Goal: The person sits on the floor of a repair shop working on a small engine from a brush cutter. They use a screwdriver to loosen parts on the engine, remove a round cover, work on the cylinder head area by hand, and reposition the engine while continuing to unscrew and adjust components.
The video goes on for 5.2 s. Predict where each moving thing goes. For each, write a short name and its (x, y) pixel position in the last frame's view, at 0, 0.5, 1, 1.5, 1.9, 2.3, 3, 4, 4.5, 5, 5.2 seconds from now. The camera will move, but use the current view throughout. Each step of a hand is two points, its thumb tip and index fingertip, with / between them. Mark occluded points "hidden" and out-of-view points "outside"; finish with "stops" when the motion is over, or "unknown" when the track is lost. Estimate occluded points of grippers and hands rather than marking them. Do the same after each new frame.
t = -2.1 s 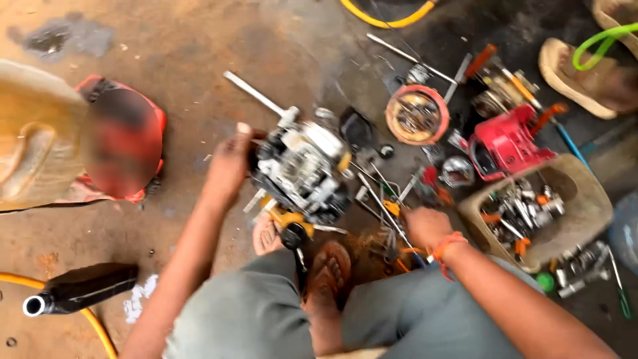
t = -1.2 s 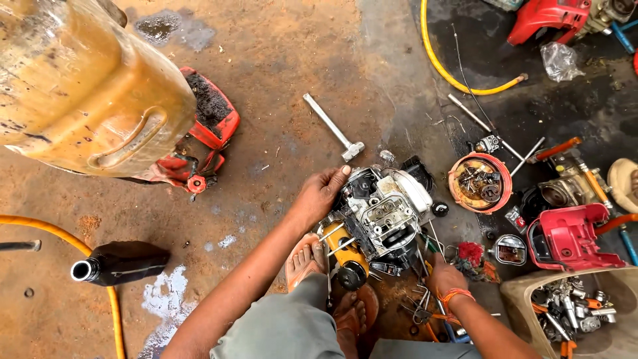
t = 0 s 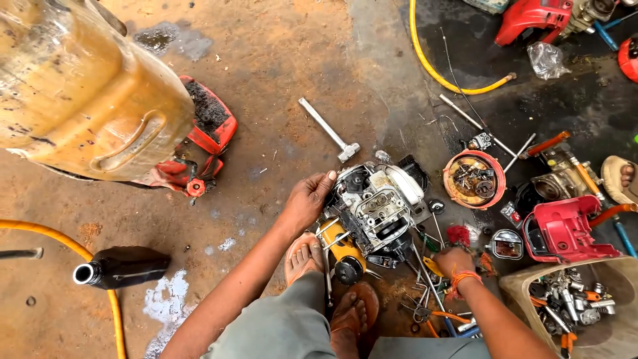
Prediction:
yellow T-handle screwdriver: (432, 265) (460, 263) (523, 258) (463, 249) (428, 234) (442, 249) (428, 253) (421, 259) (456, 234) (538, 187) (430, 162)
left hand: (334, 174)/(341, 186) (332, 174)/(340, 188) (333, 177)/(341, 188) (333, 178)/(339, 187) (334, 179)/(341, 187) (334, 178)/(341, 188) (334, 176)/(339, 190) (356, 172)/(353, 177) (353, 171)/(355, 175) (344, 172)/(353, 169) (340, 176)/(349, 171)
right hand: (434, 255)/(439, 255) (437, 271)/(437, 258) (518, 259)/(515, 246) (451, 249)/(446, 238) (425, 242)/(415, 228) (435, 252)/(428, 239) (432, 254)/(421, 237) (409, 261)/(416, 234) (464, 246)/(467, 225) (537, 204)/(550, 188) (441, 167)/(447, 133)

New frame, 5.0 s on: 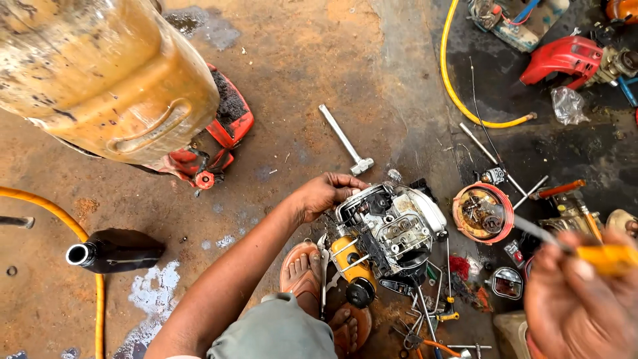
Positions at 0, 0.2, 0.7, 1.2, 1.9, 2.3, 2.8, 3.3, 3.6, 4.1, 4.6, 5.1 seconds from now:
small brush cutter engine: (391, 233) (391, 235) (388, 239) (391, 240) (388, 241) (387, 242) (387, 242) (384, 242) stops
yellow T-handle screwdriver: (576, 249) (467, 207) (394, 185) (376, 194) (365, 202) (373, 202) (380, 206) (381, 202) stops
left hand: (358, 192)/(368, 190) (353, 196)/(363, 192) (352, 202)/(364, 195) (355, 203)/(368, 198) (362, 200)/(370, 198) (368, 197)/(367, 199) (368, 201)/(371, 204) (367, 202)/(366, 201) (368, 201)/(360, 201) (368, 202)/(366, 202) (367, 203)/(367, 204) (363, 204)/(362, 206)
right hand: (571, 267)/(588, 252) (476, 212)/(488, 178) (409, 202)/(418, 175) (403, 209)/(411, 180) (393, 219)/(399, 196) (399, 218)/(411, 194) (398, 220)/(416, 202) (394, 218)/(414, 203) (394, 221)/(412, 203) (393, 219)/(410, 206) stops

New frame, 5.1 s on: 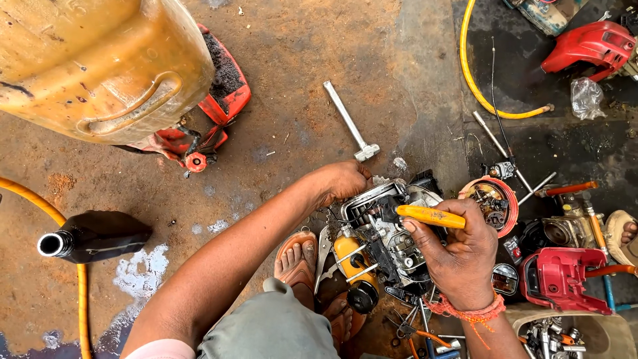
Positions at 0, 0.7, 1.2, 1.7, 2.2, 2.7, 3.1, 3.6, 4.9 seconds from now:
small brush cutter engine: (391, 238) (399, 239) (414, 232) (414, 238) (421, 241) (425, 257) (394, 248) (405, 240) (406, 239)
yellow T-handle screwdriver: (428, 216) (602, 248) (400, 291) (402, 313) stops
round black cam gear: hidden hidden (477, 237) (477, 237) (456, 240) outside outside outside (526, 321)
left hand: (374, 195)/(373, 198) (390, 172)/(384, 164) (422, 236)/(427, 174) (403, 254)/(431, 196) (411, 269)/(422, 214) (408, 273)/(417, 241) (392, 249)/(390, 229) (399, 254)/(404, 238) (403, 261)/(410, 252)
right hand: (411, 222)/(433, 211) (540, 247)/(597, 237) (398, 296)/(397, 272) (445, 255)/(449, 244) (436, 241)/(437, 227) (509, 261)/(528, 259) (543, 316)/(553, 291) (490, 299)/(502, 262) (430, 244)/(436, 226)

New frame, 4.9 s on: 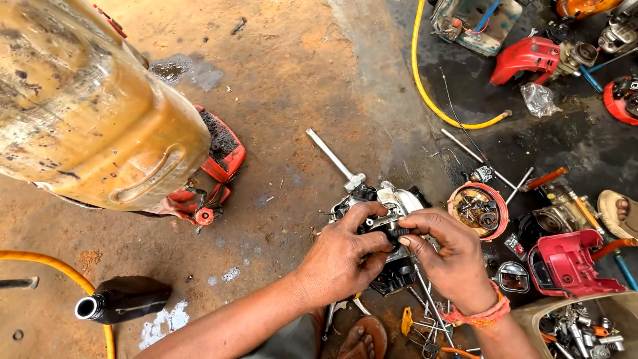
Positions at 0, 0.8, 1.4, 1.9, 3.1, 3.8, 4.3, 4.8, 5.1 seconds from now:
round black cam gear: (397, 233) (397, 237) (399, 232) (408, 226) (399, 224) (396, 232) (397, 227) (396, 223) (386, 209)
left hand: (381, 258)/(384, 248) (387, 259)/(383, 240) (394, 258)/(375, 235) (389, 255)/(375, 232) (387, 262)/(373, 241) (378, 260)/(372, 236) (391, 259)/(375, 242) (381, 265)/(376, 238) (387, 264)/(373, 249)

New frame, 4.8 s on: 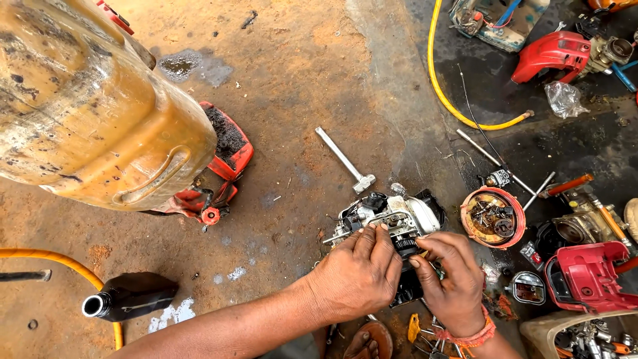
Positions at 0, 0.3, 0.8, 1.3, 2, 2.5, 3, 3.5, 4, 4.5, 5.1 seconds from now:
small brush cutter engine: (390, 243) (390, 242) (376, 237) (383, 242) (382, 247) (377, 248) (378, 251) (380, 247) (381, 247) (385, 249) (390, 248)
round black cam gear: (406, 246) (403, 245) (400, 278) (407, 279) (394, 282) (386, 281) (383, 282) (400, 280) (403, 280) (408, 280) (414, 277)
left hand: (388, 273)/(384, 245) (395, 274)/(381, 257) (394, 312)/(382, 279) (392, 309)/(385, 291) (391, 313)/(382, 281) (383, 314)/(388, 265) (387, 305)/(392, 265) (393, 304)/(389, 275) (385, 303)/(386, 284) (393, 308)/(386, 286) (394, 308)/(394, 278)
right hand: (412, 258)/(420, 240) (415, 259)/(419, 240) (411, 292)/(421, 275) (409, 295)/(419, 281) (407, 295)/(404, 275) (415, 292)/(398, 271) (417, 304)/(395, 275) (415, 293)/(425, 275) (418, 292)/(419, 274) (414, 289)/(422, 277) (420, 282)/(427, 272)

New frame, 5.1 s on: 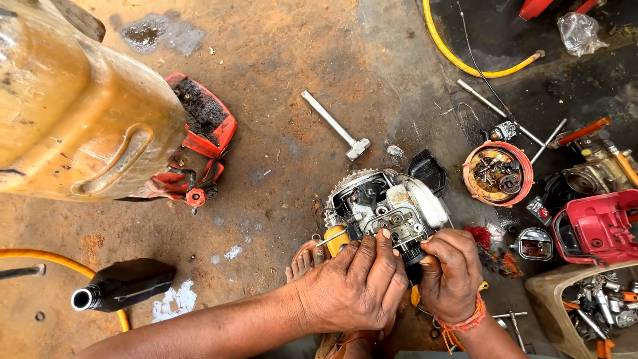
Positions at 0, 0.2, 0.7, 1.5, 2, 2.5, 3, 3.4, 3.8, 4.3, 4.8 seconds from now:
small brush cutter engine: (385, 222) (384, 224) (384, 223) (372, 221) (368, 218) (374, 225) (375, 231) (375, 232) (379, 229) (377, 227) (371, 231)
round black cam gear: (411, 253) (412, 255) (416, 252) (414, 252) (409, 247) (392, 262) (392, 262) (386, 268) (396, 263) (389, 265) (380, 269)
left hand: (392, 285)/(390, 254) (393, 280)/(388, 255) (398, 273)/(390, 257) (400, 262)/(396, 241) (401, 261)/(402, 233) (396, 274)/(394, 223) (380, 292)/(373, 185) (379, 296)/(379, 204) (361, 292)/(384, 272) (356, 298)/(395, 284) (373, 296)/(388, 285)
right hand: (419, 254)/(426, 243) (414, 254)/(423, 242) (414, 251)/(420, 238) (409, 240)/(394, 202) (413, 228)/(400, 215) (408, 243)/(405, 222) (406, 258)/(409, 231) (402, 268)/(402, 262) (408, 263)/(412, 263) (409, 268)/(413, 253) (408, 268)/(394, 253)

